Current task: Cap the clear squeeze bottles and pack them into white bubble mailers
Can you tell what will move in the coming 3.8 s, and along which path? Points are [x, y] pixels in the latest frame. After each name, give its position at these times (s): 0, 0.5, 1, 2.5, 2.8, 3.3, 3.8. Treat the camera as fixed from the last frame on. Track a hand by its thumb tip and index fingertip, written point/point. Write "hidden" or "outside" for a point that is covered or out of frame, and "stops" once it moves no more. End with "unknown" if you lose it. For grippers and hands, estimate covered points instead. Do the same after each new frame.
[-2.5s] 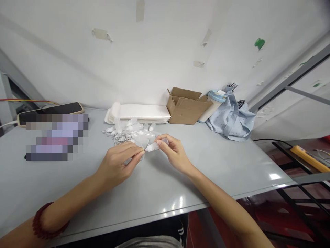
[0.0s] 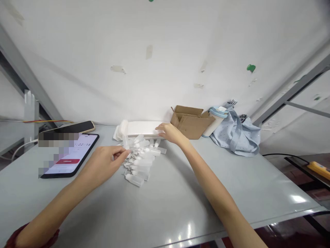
white bubble mailer: [144, 128] [143, 128] [133, 130] [180, 151] [179, 154] [174, 159] [176, 158]
left hand: [130, 151]/[121, 164] [132, 149]/[124, 163] [90, 117]/[110, 122] [134, 147]/[134, 147] [136, 151]/[137, 142] [137, 149]/[138, 146] [138, 153]/[136, 151]
right hand: [160, 134]/[154, 131] [164, 133]/[161, 136] [161, 142]/[153, 144] [172, 156]/[170, 143] [171, 157]/[169, 144] [167, 164]/[163, 151] [168, 162]/[165, 149]

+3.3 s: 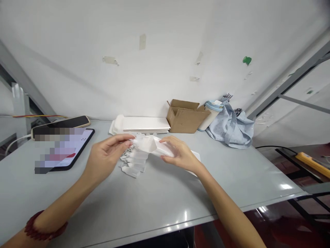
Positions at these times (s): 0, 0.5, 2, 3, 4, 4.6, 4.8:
white bubble mailer: [169, 151] [170, 150] [171, 158] [179, 143] [176, 151] [174, 160] [173, 156]
left hand: [132, 141]/[133, 139] [133, 145]/[132, 144] [145, 160]/[146, 163] [136, 150]/[138, 143] [131, 143]/[133, 144] [143, 165]/[150, 170] [138, 154]/[142, 153]
right hand: [162, 156]/[158, 143] [164, 154]/[160, 141] [160, 166]/[151, 156] [172, 145]/[169, 136] [166, 155]/[159, 145] [159, 166]/[150, 155] [161, 162]/[153, 150]

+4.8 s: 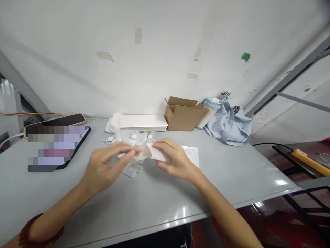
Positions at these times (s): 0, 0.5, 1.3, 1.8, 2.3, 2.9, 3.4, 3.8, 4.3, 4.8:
white bubble mailer: [169, 154] [159, 161] [169, 154] [189, 143] [184, 141] stops
white bubble mailer: [140, 121] [140, 121] [140, 121] [140, 121] [140, 121] [142, 121] [140, 118] [138, 121] [148, 152] [147, 148]
left hand: [134, 152]/[138, 151] [141, 151]/[132, 167] [139, 158]/[148, 159] [165, 140]/[164, 146] [167, 141]/[167, 143] [140, 126]/[140, 124] [134, 121]/[134, 126] [128, 124]/[132, 131] [146, 173]/[152, 172] [143, 162]/[145, 163]
right hand: [158, 160]/[150, 148] [151, 166]/[144, 146] [158, 152]/[153, 153] [166, 145]/[169, 133] [177, 150]/[173, 138] [172, 149]/[167, 139] [169, 151]/[168, 139] [158, 146]/[166, 124] [151, 172]/[151, 138] [154, 167]/[154, 137]

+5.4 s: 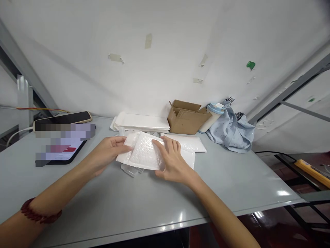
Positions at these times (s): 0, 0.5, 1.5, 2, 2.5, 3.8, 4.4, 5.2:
white bubble mailer: [156, 154] [159, 160] [178, 143] [176, 147] [167, 152] [170, 149] [168, 149] [167, 152]
clear squeeze bottle: hidden hidden [135, 136] [133, 133] [143, 143] hidden hidden hidden
clear squeeze bottle: hidden hidden hidden hidden hidden [125, 135] [128, 134] [139, 143]
left hand: [135, 149]/[137, 144] [140, 155]/[138, 156] [137, 147]/[137, 138] [122, 133]/[126, 129] [134, 144]/[141, 142] [122, 132]/[121, 131] [120, 134]/[124, 127] [135, 143]/[133, 141]
right hand: [156, 169]/[152, 142] [153, 169]/[145, 150] [168, 146]/[168, 133] [166, 150]/[163, 138] [160, 159]/[154, 143] [162, 154]/[159, 141] [162, 156]/[157, 142] [161, 157]/[155, 143]

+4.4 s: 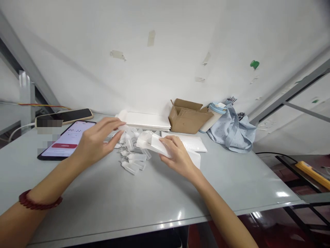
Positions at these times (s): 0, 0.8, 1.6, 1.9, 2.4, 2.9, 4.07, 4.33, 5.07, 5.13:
white bubble mailer: [169, 148] [168, 150] [169, 149] [175, 146] [173, 147] [173, 147] [166, 154] [164, 156] [163, 160] [162, 161]
clear squeeze bottle: [129, 132] [140, 141] hidden hidden hidden hidden hidden hidden hidden hidden
left hand: [121, 131]/[126, 125] [136, 141]/[134, 138] [135, 139]/[144, 144] [129, 136]/[126, 130] [130, 137]/[130, 138] [133, 139]/[132, 139] [137, 142]/[137, 144] [142, 149]/[143, 152] unknown
right hand: [163, 154]/[158, 141] [162, 156]/[156, 141] [163, 154]/[158, 139] [166, 147]/[165, 133] [165, 150]/[162, 136] [165, 150]/[162, 137] [158, 159]/[153, 144] [158, 163]/[151, 145] [157, 166]/[147, 150] [156, 167]/[146, 151]

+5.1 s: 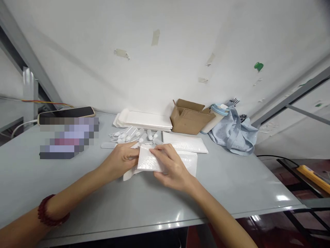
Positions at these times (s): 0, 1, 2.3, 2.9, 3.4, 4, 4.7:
white bubble mailer: [164, 161] [166, 156] [171, 158] [176, 145] [188, 140] stops
left hand: [141, 155]/[139, 166] [141, 141]/[142, 136] [152, 163]/[154, 161] [156, 144]/[149, 153] [174, 133]/[166, 135] [145, 122]/[145, 121] [139, 122]/[144, 121]
right hand: [157, 167]/[148, 150] [161, 159]/[149, 145] [159, 155]/[158, 161] [173, 139]/[176, 134] [173, 142]/[179, 135] [175, 143]/[179, 139] [174, 143]/[177, 138]

